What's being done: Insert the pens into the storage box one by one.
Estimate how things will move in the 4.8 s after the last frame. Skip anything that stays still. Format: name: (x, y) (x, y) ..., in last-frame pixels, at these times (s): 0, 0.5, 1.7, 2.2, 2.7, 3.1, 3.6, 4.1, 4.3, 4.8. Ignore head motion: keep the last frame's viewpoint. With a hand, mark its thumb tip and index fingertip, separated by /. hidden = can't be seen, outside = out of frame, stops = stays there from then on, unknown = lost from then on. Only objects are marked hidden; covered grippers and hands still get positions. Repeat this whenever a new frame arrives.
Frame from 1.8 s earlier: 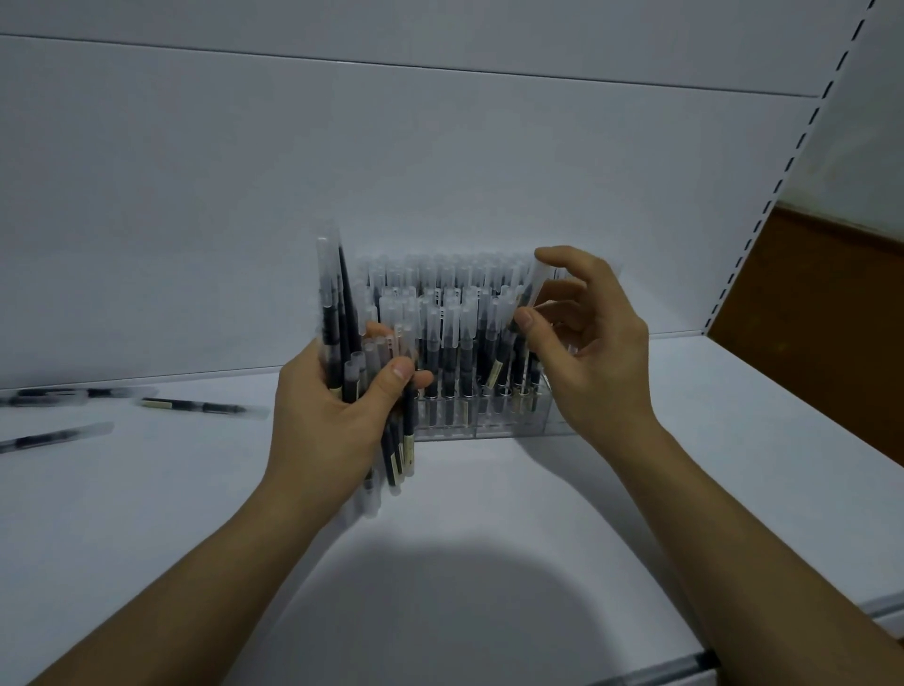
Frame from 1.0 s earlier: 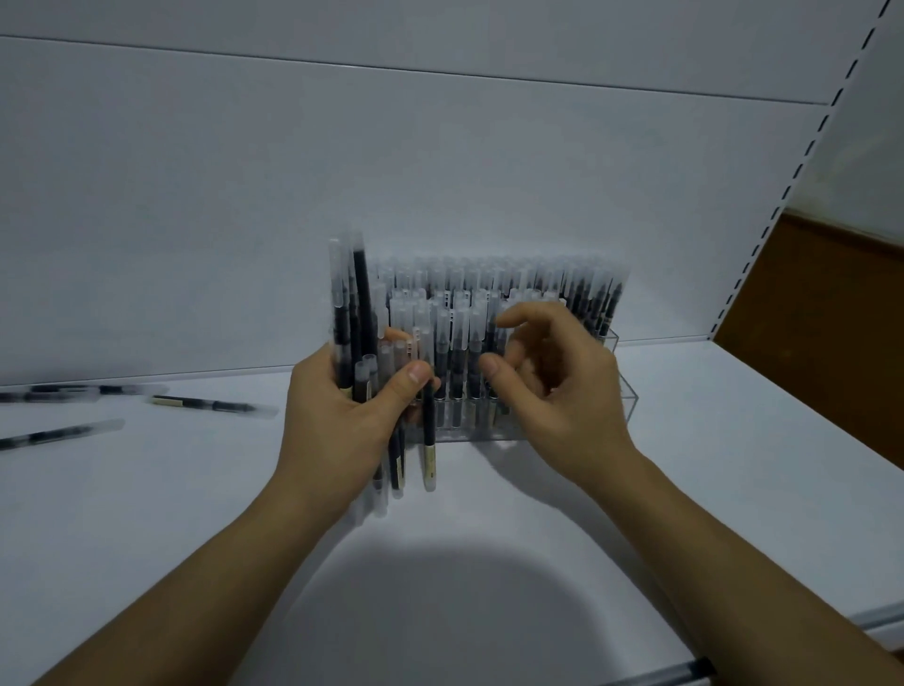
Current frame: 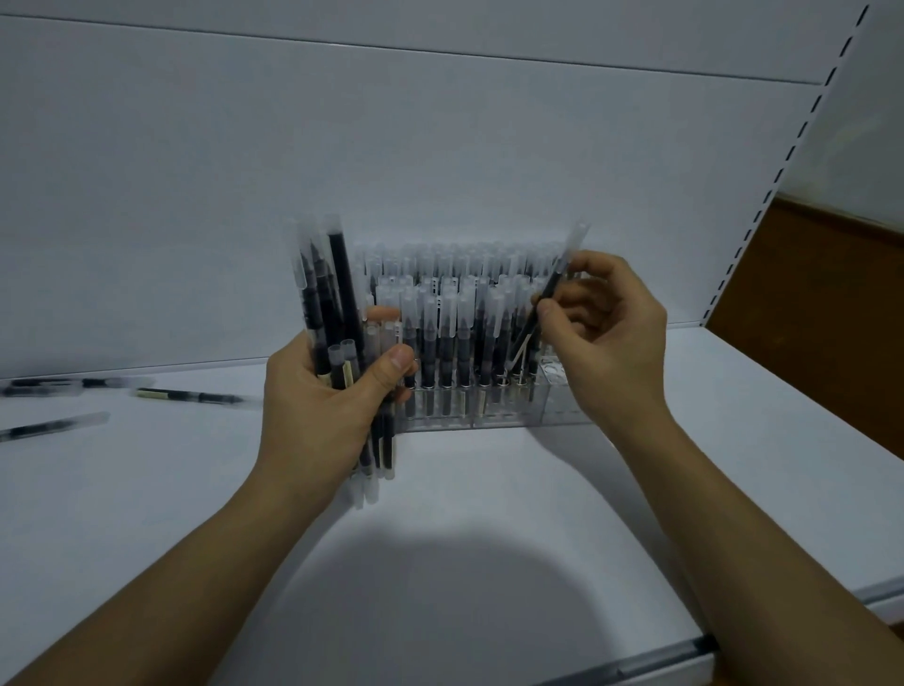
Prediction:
bunch of black pens: (350, 361) (353, 359) (348, 363) (360, 361) (393, 368) (395, 361) (401, 364) (401, 372) stops
black pen with clear cap: (547, 294) (514, 327) hidden hidden hidden hidden hidden hidden hidden hidden
black pen with clear cap: hidden (395, 405) (426, 384) (543, 296) (543, 305) (529, 325) (522, 345) hidden hidden hidden
black pen with clear cap: hidden hidden hidden hidden hidden hidden (423, 378) (442, 407) (446, 410) (584, 309)
left hand: (398, 349)/(389, 317) (394, 343)/(389, 323) (388, 344)/(384, 334) (399, 372)/(401, 354) (416, 399)/(419, 400) (413, 387)/(423, 385) (426, 393)/(430, 384) (439, 396)/(429, 391) (440, 393)/(438, 392) (430, 393)/(440, 378)
right hand: (541, 306)/(556, 274) (514, 332)/(524, 299) (426, 412)/(445, 378) (531, 308)/(542, 282) (533, 317)/(546, 293) (521, 334)/(535, 317) (512, 359)/(531, 353) (482, 344)/(486, 354) (475, 365)/(468, 356) (623, 267)/(611, 259)

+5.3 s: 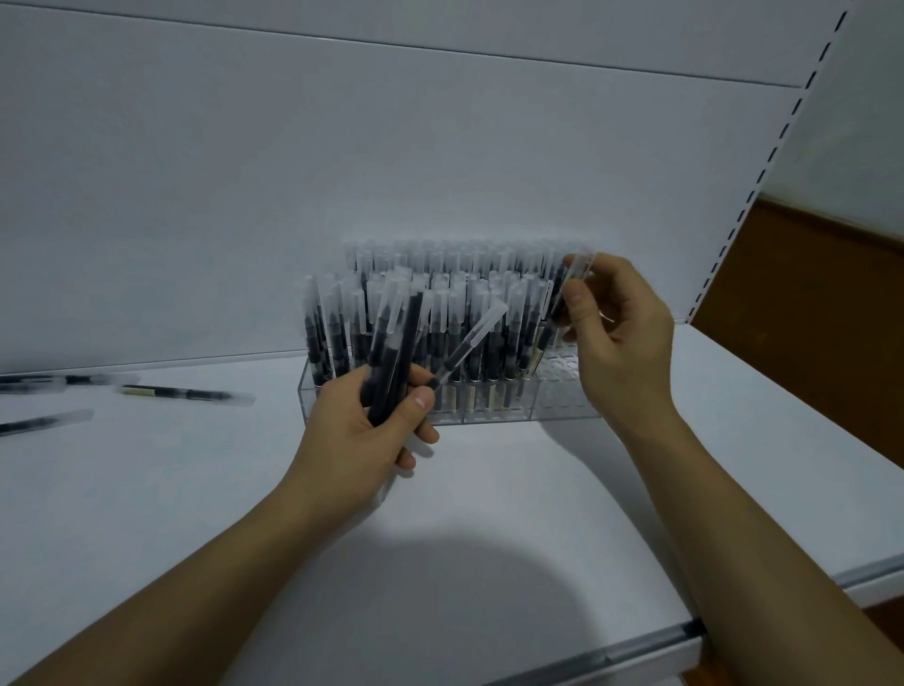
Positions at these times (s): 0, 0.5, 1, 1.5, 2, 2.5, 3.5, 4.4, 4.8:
bunch of black pens: (393, 365) (396, 366) (394, 368) (392, 366) (375, 361) (388, 373) (386, 371) (381, 367) (366, 361)
clear plastic pen storage box: (456, 392) (456, 392) (436, 392) (364, 401) stops
black pen with clear cap: (558, 314) (536, 343) hidden hidden hidden hidden hidden hidden hidden
black pen with clear cap: (451, 365) (457, 370) (459, 373) (466, 368) (513, 291) (501, 287) (460, 323) hidden hidden
black pen with clear cap: hidden hidden hidden hidden hidden hidden (436, 366) (527, 292) (505, 294)
black pen with clear cap: hidden hidden hidden hidden hidden (402, 369) (401, 366) (410, 361) (419, 357)
left hand: (420, 393)/(425, 383) (423, 393)/(429, 386) (423, 391)/(427, 388) (421, 390)/(423, 389) (412, 362)/(422, 366) (424, 400)/(430, 382) (415, 387)/(421, 380) (420, 385)/(429, 362) (417, 381)/(405, 376)
right hand: (573, 281)/(569, 269) (536, 321)/(545, 306) (582, 323)/(574, 322) (532, 336)/(525, 319) (540, 269)/(526, 248) (513, 263)/(533, 228) (473, 311)/(476, 271) (546, 263)/(542, 261) (518, 276)/(515, 266)

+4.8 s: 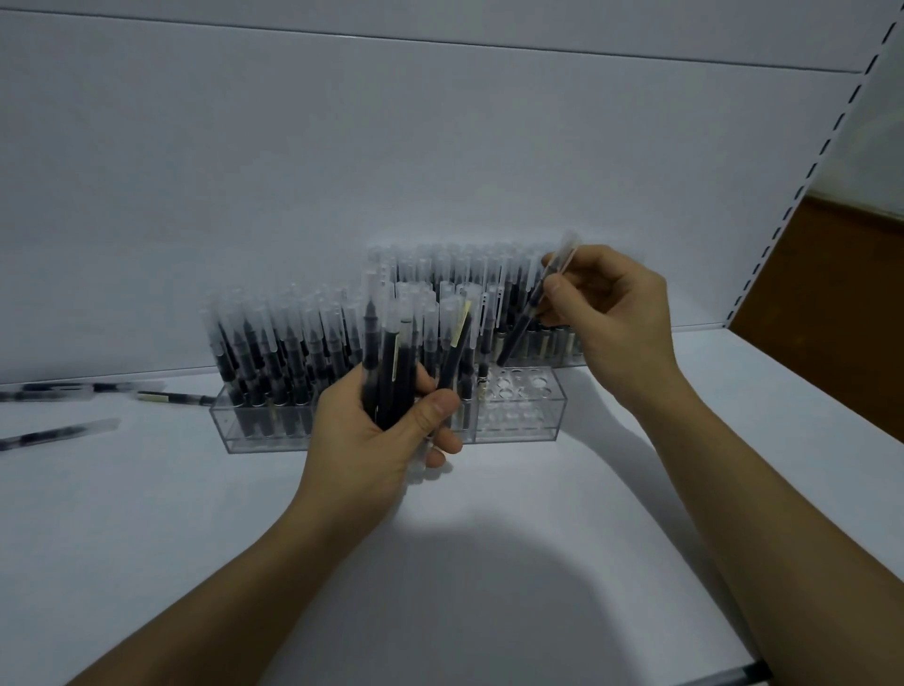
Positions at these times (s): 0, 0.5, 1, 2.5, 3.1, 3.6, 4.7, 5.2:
bunch of black pens: (393, 375) (393, 375) (393, 375) (426, 386) (411, 384) (408, 381) (429, 385) (394, 371)
black pen with clear cap: (537, 301) (510, 333) (505, 342) hidden hidden hidden hidden hidden
black pen with clear cap: (448, 371) (452, 368) (454, 371) (572, 273) (526, 319) (523, 338) stops
black pen with clear cap: hidden hidden hidden (457, 379) (474, 379) (469, 375) (575, 296) (573, 298)
black pen with clear cap: hidden hidden hidden hidden hidden hidden (449, 383) (454, 362)
left hand: (447, 397)/(433, 389) (447, 391)/(440, 391) (449, 391)/(439, 393) (454, 404)/(460, 396) (446, 400)/(456, 390) (447, 394)/(451, 387) (461, 404)/(481, 367) (431, 383)/(453, 365)
right hand: (551, 282)/(547, 272) (517, 314)/(512, 302) (507, 328)/(509, 317) (565, 281)/(552, 270) (519, 337)/(528, 323) (513, 354)/(526, 351) (584, 278)/(582, 269) (573, 285)/(577, 282)

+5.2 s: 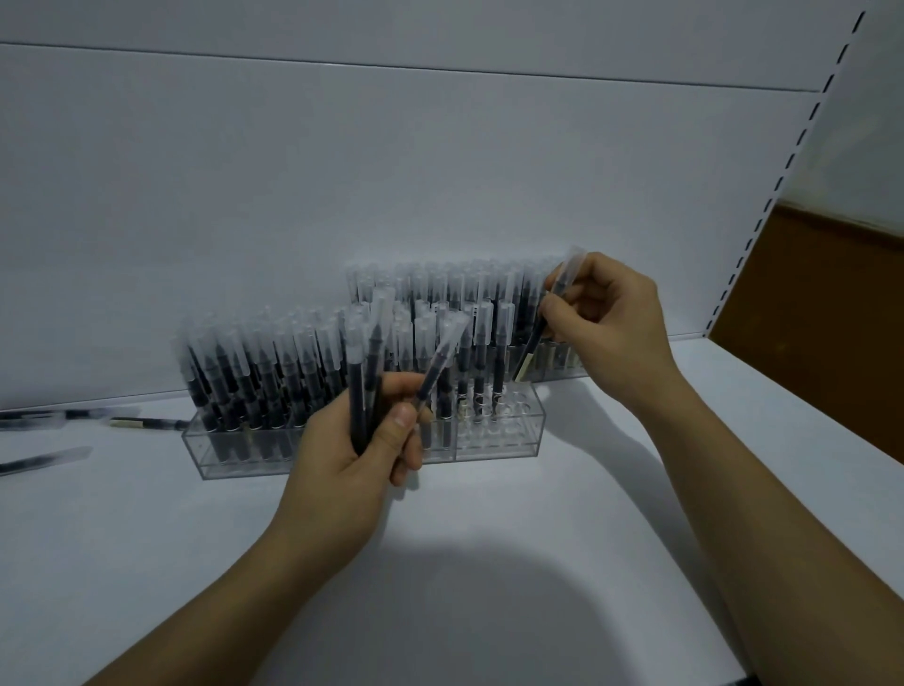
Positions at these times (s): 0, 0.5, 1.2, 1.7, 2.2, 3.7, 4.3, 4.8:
bunch of black pens: (367, 393) (358, 395) (356, 391) (364, 391) (354, 389) (342, 376) (365, 379) hidden
black pen with clear cap: (548, 314) (525, 344) (519, 355) hidden hidden hidden hidden hidden
black pen with clear cap: (428, 382) (424, 384) (433, 378) (442, 374) (518, 325) hidden hidden hidden
black pen with clear cap: hidden hidden hidden hidden hidden (393, 378) (508, 313) (524, 265)
left hand: (405, 404)/(427, 385) (399, 404)/(422, 382) (403, 398)/(433, 378) (407, 398)/(432, 388) (391, 415)/(378, 425) (394, 374)/(375, 389) (399, 388)/(402, 420) (397, 391)/(404, 384)
right hand: (548, 301)/(552, 298) (519, 337)/(530, 333) (533, 295)/(534, 293) (475, 352)/(467, 335) (539, 291)/(543, 279) (474, 328)/(492, 277) (540, 277)/(550, 286) (520, 308)/(543, 234)

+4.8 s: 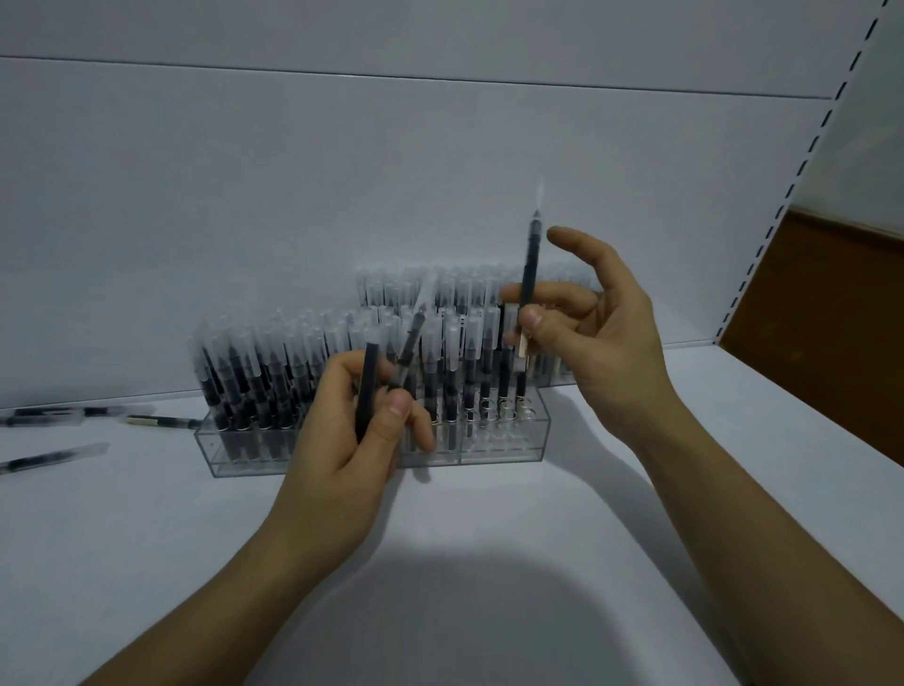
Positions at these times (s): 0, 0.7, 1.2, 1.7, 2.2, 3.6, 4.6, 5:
black pen with clear cap: (530, 272) (514, 316) (498, 338) (492, 353) (489, 366) hidden hidden hidden
black pen with clear cap: (405, 356) (429, 359) (430, 358) (428, 358) (428, 357) (541, 327) (517, 361) hidden
black pen with clear cap: (366, 399) (345, 401) (347, 401) (347, 402) (347, 401) (418, 426) (423, 396) (442, 384)
left hand: (402, 394)/(410, 387) (401, 390)/(409, 384) (402, 390)/(411, 386) (400, 390)/(409, 385) (400, 386)/(409, 387) (427, 406)/(438, 392) (418, 410)/(412, 394) (427, 415)/(422, 395)
right hand: (525, 313)/(549, 240) (501, 348)/(537, 236) (479, 353)/(510, 262) (473, 368)/(487, 290) (473, 363)/(490, 302) (569, 289)/(574, 257) (524, 326)/(517, 311) (498, 349)/(507, 304)

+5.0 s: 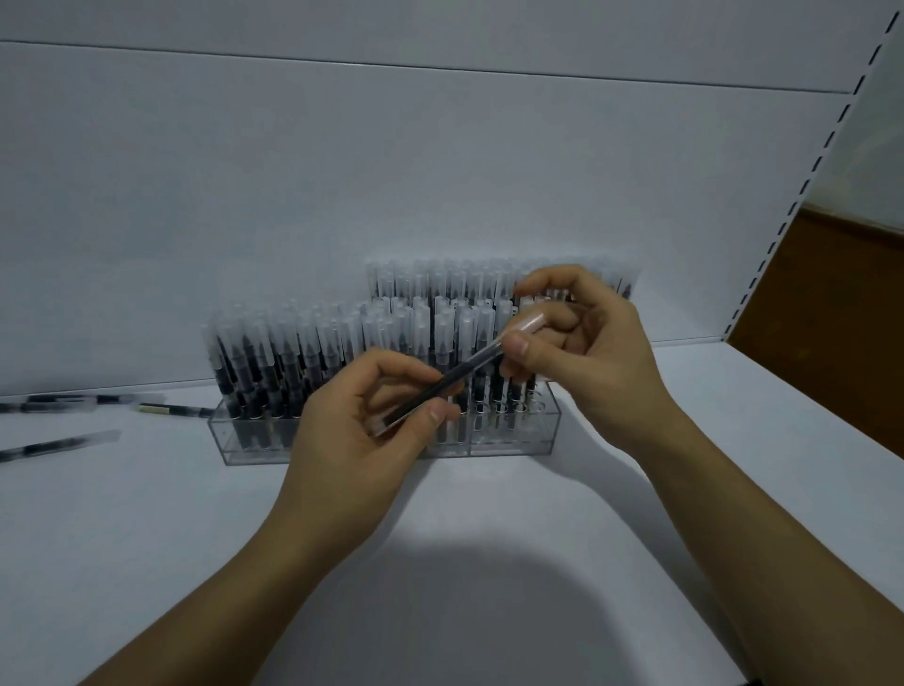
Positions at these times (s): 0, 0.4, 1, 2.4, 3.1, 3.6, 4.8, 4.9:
black pen with clear cap: (455, 375) (578, 312) (548, 341) hidden hidden hidden hidden hidden
black pen with clear cap: (179, 410) (179, 410) (179, 410) (68, 419) (160, 393) (97, 398) (639, 244) (635, 242)
bunch of three black pens: (62, 416) (62, 416) (62, 416) (17, 430) outside outside (408, 405) (406, 400)
left hand: (440, 406)/(436, 385) (471, 485)/(479, 420) (476, 490)/(476, 423) (37, 460)/(77, 391) (25, 440)/(16, 435) outside (419, 429)/(442, 422) (417, 430)/(443, 421)
right hand: (511, 340)/(521, 296) (606, 270)/(618, 240) (551, 307)/(563, 276) (130, 437)/(110, 422) (192, 444)/(186, 387) (154, 428)/(141, 409) (612, 259)/(595, 245) (614, 253)/(590, 240)

